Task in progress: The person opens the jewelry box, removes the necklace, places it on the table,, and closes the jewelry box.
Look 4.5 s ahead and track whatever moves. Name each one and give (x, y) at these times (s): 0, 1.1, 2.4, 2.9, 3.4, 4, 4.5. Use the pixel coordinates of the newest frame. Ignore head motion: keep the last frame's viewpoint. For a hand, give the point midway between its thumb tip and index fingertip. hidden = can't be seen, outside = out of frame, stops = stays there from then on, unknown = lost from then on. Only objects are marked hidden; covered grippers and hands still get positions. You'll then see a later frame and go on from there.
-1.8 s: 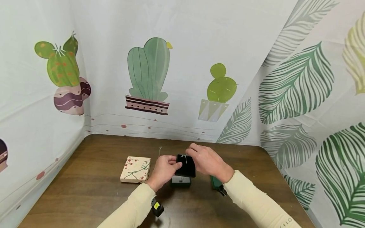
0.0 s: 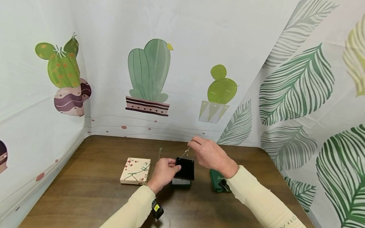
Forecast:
thin chain necklace with pendant: (186, 153) (189, 152) (191, 148) (193, 148) (196, 149) (207, 151) (200, 144)
black velvet box insert: (185, 168) (184, 171) (184, 175) (187, 178) (189, 180) (189, 186) (188, 181)
left hand: (181, 165) (180, 167) (180, 170) (183, 174) (184, 177) (182, 182) (184, 178)
right hand: (192, 148) (193, 144) (196, 133) (200, 131) (203, 129) (208, 126) (208, 127)

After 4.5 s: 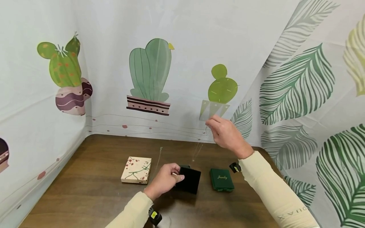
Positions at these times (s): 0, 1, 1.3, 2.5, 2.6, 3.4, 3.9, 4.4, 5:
thin chain necklace with pendant: (200, 143) (213, 161) (207, 145) (205, 161) (206, 164) (200, 171) (200, 173) (201, 176) (201, 178)
black velvet box insert: (189, 180) (182, 172) (181, 171) (180, 172) stops
left hand: (184, 177) (177, 168) (176, 167) (175, 169) stops
right hand: (209, 126) (211, 135) (211, 136) (207, 140) (207, 138) (203, 166) (202, 192) (201, 203) (202, 208)

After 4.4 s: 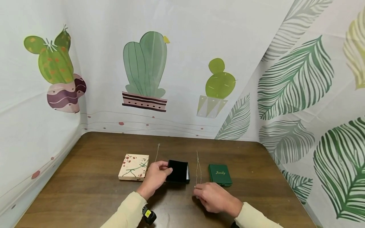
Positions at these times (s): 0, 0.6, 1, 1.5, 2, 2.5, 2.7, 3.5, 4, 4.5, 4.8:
thin chain necklace with pendant: (198, 174) (199, 175) (199, 176) (199, 190) stops
black velvet box insert: (177, 171) (178, 170) (178, 170) (178, 170) (182, 171) (183, 171) (183, 171) (188, 169) stops
right hand: (199, 199) (200, 205) (197, 205) (189, 185) (186, 172) (185, 172) (185, 172) (189, 171) stops

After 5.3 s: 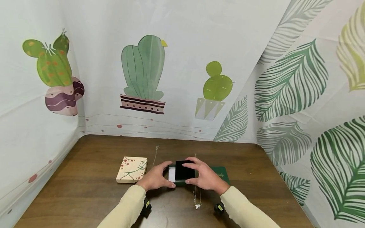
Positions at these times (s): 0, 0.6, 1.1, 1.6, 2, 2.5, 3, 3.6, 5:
black velvet box insert: (185, 170) (183, 171) (181, 171) (180, 171) stops
right hand: (185, 174) (183, 175) (181, 176) (179, 176) (179, 177) (179, 177) (178, 177) (178, 178) (181, 173)

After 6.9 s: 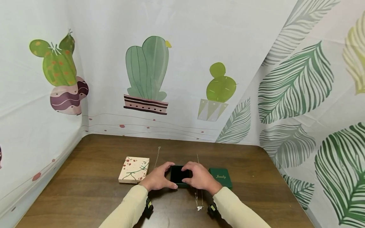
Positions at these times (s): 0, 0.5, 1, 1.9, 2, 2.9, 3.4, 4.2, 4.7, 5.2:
right hand: (183, 177) (182, 179) (184, 179) (190, 178) (191, 179) (204, 177) (211, 179) (219, 180) stops

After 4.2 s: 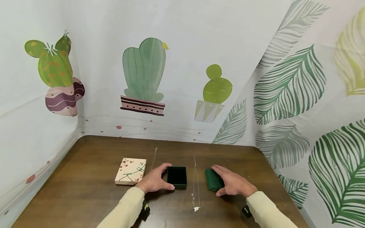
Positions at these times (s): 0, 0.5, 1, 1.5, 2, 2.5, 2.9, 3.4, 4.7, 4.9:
green jewelry box lid: (216, 179) (217, 179) (217, 179) (217, 178) (217, 176) (217, 176) (216, 176) (214, 175) (206, 175) (205, 176)
right hand: (215, 181) (216, 181) (216, 180) (215, 179) (216, 178) (217, 177) (216, 177) (213, 175) (205, 176) (204, 176)

